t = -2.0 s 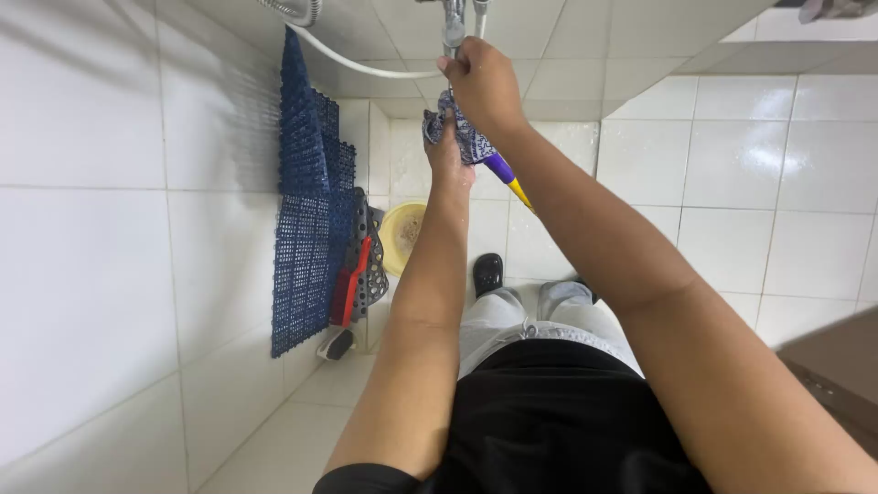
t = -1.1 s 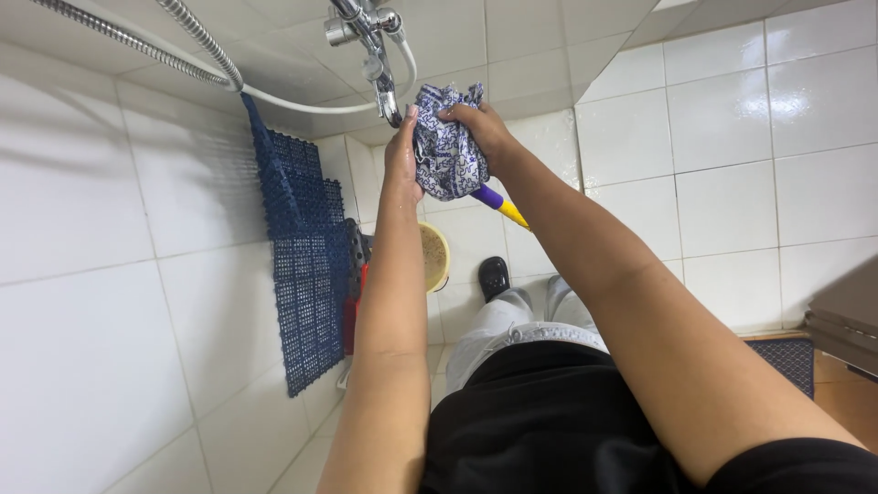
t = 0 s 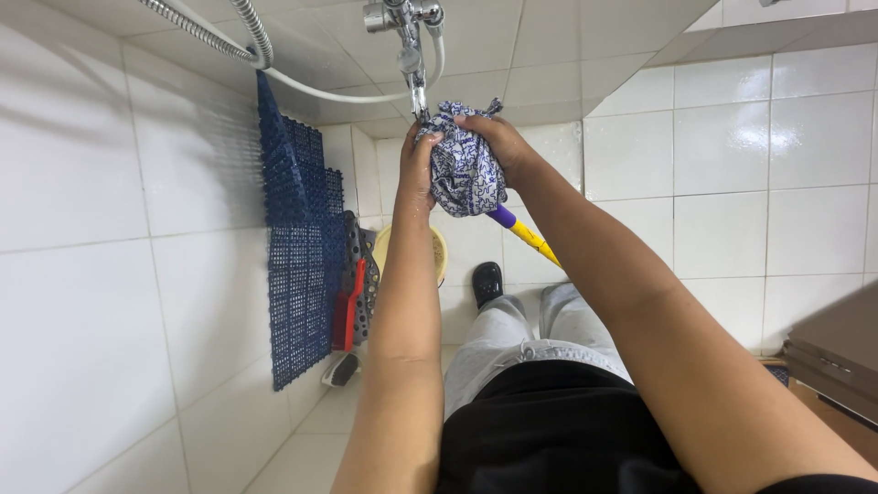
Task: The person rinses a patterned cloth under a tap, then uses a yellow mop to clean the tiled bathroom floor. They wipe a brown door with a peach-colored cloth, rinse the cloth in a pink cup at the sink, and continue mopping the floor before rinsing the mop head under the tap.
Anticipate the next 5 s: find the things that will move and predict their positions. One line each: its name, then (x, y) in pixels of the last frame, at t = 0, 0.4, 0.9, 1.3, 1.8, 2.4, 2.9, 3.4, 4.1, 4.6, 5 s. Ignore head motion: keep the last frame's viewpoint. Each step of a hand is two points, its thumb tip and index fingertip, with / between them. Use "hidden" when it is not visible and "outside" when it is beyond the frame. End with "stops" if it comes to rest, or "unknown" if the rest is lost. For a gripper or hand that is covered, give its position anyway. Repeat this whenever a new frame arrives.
yellow-handled mop with patterned cloth head: (480, 188) (480, 193) (485, 199) (484, 203) (494, 196) (507, 199) (513, 201) (511, 199) (470, 144) (497, 192) (514, 214)
left hand: (437, 134)/(435, 115) (440, 128)/(446, 122) (441, 116)/(439, 122) (434, 128)/(437, 128) (443, 121)/(453, 118) (454, 123)/(462, 128) (461, 119)/(462, 128) (463, 152)/(462, 141) (456, 152)/(461, 150) (455, 144)/(427, 151) (464, 139)/(466, 129)
right hand: (459, 118)/(447, 130) (455, 129)/(453, 118) (442, 103)/(453, 130) (452, 108)/(459, 121) (455, 103)/(453, 113) (456, 111)/(476, 128) (487, 99)/(495, 116) (512, 102)/(520, 108) (465, 141)/(497, 152) (483, 128)/(504, 139) (476, 129)/(487, 131)

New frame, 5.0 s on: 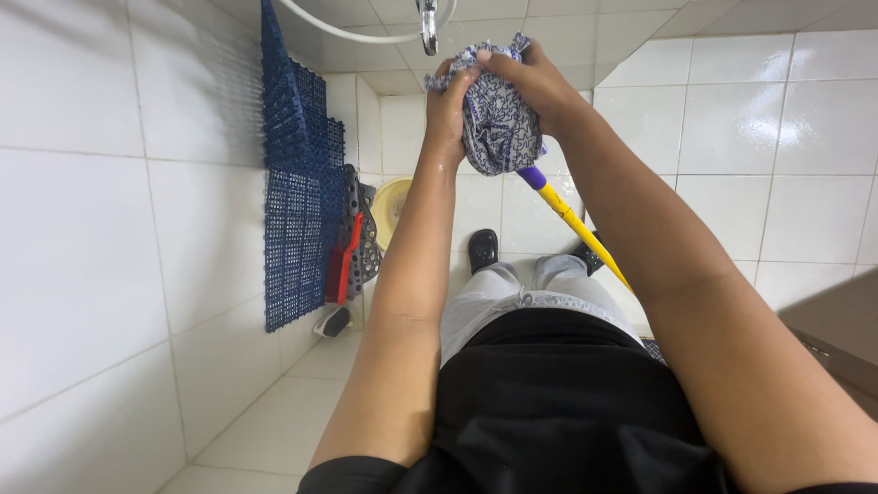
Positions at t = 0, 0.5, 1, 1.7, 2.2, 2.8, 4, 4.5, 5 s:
yellow-handled mop with patterned cloth head: (516, 154) (510, 153) (507, 157) (516, 146) (574, 183) (690, 241) (838, 227) outside outside
left hand: (471, 70)/(474, 60) (472, 54)/(473, 42) (455, 61)/(471, 71) (415, 69)/(444, 65) (400, 77)/(411, 100) (661, 188)/(660, 144) (757, 221)/(746, 200) (846, 211)/(854, 192) outside
right hand: (485, 55)/(496, 63) (490, 51)/(497, 60) (486, 48)/(491, 69) (540, 204)/(543, 192) (561, 190)/(572, 191) (573, 200)/(584, 197) outside outside outside

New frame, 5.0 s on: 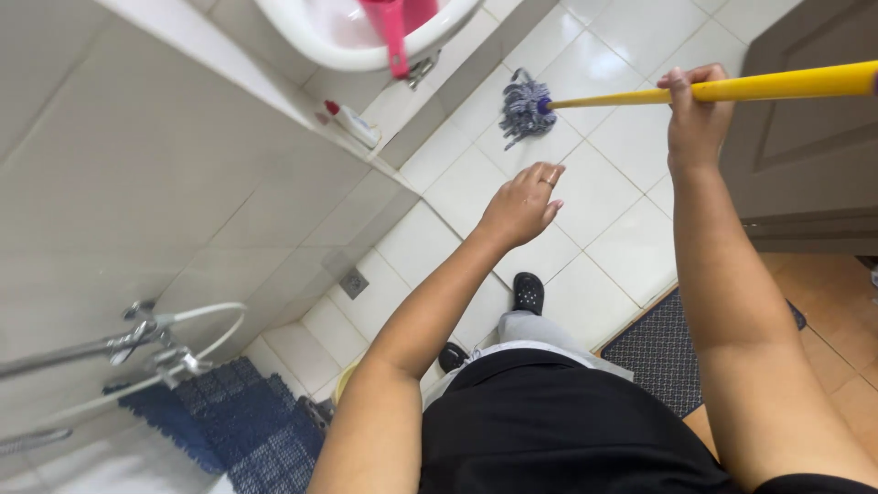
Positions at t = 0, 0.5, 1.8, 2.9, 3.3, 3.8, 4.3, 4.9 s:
yellow-handled mop with patterned cloth head: (656, 96) (451, 227) (484, 165) (466, 200) (501, 193) (386, 347) (498, 241) (550, 227)
left hand: (559, 201)/(558, 165) (371, 327)/(378, 290) (431, 284)/(423, 259) (388, 332)/(382, 314) (431, 303)/(426, 281) outside/(233, 468) (378, 342)/(377, 318) (409, 333)/(419, 296)
right hand: (678, 69)/(687, 85) (429, 263)/(427, 258) (471, 279)/(470, 237) (443, 274)/(430, 247) (476, 246)/(470, 226) (325, 411)/(313, 407) (447, 280)/(435, 276) (479, 260)/(479, 254)

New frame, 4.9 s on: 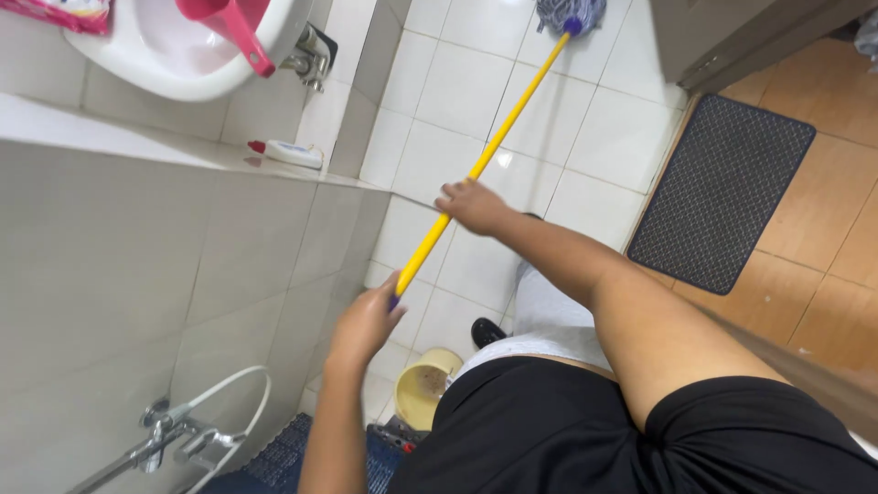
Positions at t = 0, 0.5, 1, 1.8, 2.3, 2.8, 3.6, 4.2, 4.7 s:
yellow-handled mop with patterned cloth head: (494, 143) (417, 353) (494, 275) (456, 382) (406, 389) (350, 386) (285, 333) (273, 354) (266, 351)
left hand: (403, 310)/(396, 271) outside (374, 437)/(372, 403) outside outside outside (135, 493)/(66, 477) (219, 489)/(159, 471) (314, 430)/(271, 395)
right hand: (447, 212)/(445, 207) (363, 444)/(349, 440) (447, 332)/(433, 329) (403, 433)/(405, 423) (350, 464)/(343, 453) outside/(284, 483) (208, 376)/(217, 356) (209, 400)/(191, 379) (388, 318)/(388, 294)

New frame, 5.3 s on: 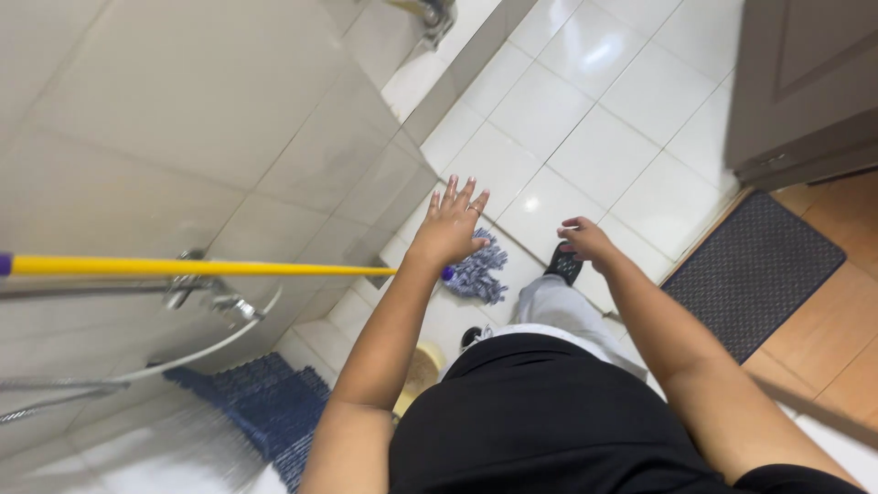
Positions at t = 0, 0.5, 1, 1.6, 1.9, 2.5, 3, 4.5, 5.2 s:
left hand: (486, 245)/(486, 190) (624, 160)/(630, 106) outside outside outside outside outside outside outside
right hand: (558, 232)/(564, 226) (617, 142)/(612, 134) outside outside outside outside outside outside outside

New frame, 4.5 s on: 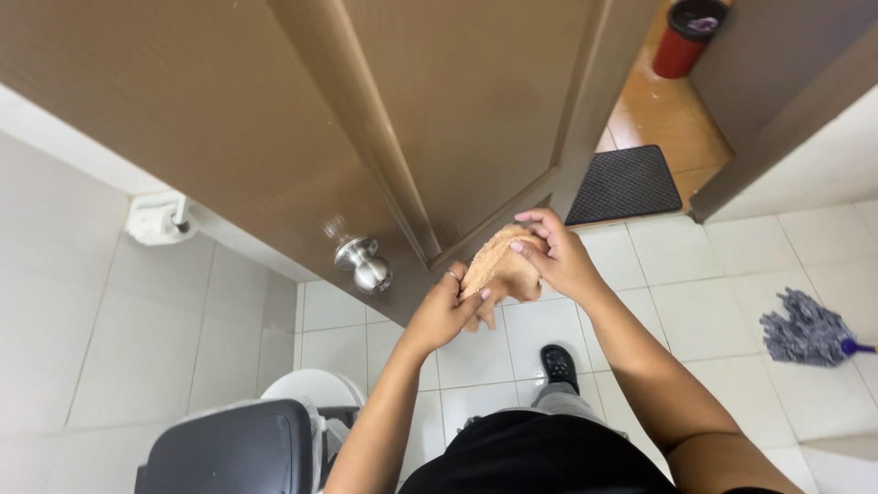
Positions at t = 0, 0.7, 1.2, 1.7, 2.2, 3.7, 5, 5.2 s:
peach-colored cloth: (502, 270) (587, 258) (570, 238) (541, 217) (497, 202) (566, 214) (590, 227) (587, 233)
brown paneled door: (377, 123) (377, 123) (377, 123) (389, 73) (395, 67) (409, 49) stops
left hand: (487, 294)/(472, 289) (465, 244)/(511, 235) (509, 228)/(504, 212) (495, 206)/(491, 221) (451, 184)/(442, 190) (478, 217)/(476, 211) (515, 212)/(502, 220) (517, 214)/(504, 227)
right hand: (514, 246)/(518, 221) (653, 221)/(656, 208) (625, 245)/(621, 211) (579, 234)/(578, 187) (535, 232)/(533, 182) (616, 200)/(616, 189) (629, 203)/(631, 200) (626, 206)/(630, 207)

